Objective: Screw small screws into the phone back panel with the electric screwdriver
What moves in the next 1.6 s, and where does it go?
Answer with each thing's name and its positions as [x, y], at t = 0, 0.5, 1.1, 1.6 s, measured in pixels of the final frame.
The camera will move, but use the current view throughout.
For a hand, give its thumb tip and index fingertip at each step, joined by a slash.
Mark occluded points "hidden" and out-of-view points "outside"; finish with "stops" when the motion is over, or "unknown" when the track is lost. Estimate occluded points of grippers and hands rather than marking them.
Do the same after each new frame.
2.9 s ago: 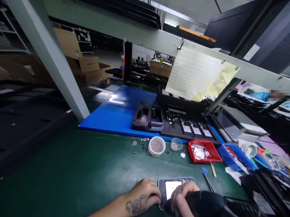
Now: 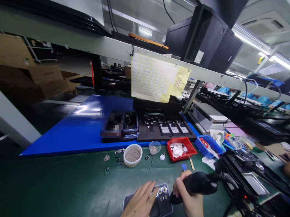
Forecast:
black electric screwdriver: [196, 184] [195, 186] [195, 192] [197, 191]
left hand: [148, 205]/[158, 188] outside/[165, 187] [162, 216]/[164, 191] [158, 209]/[163, 203]
right hand: [178, 178]/[181, 182] [177, 179]/[180, 184] [174, 185]/[178, 191] [182, 182]/[183, 189]

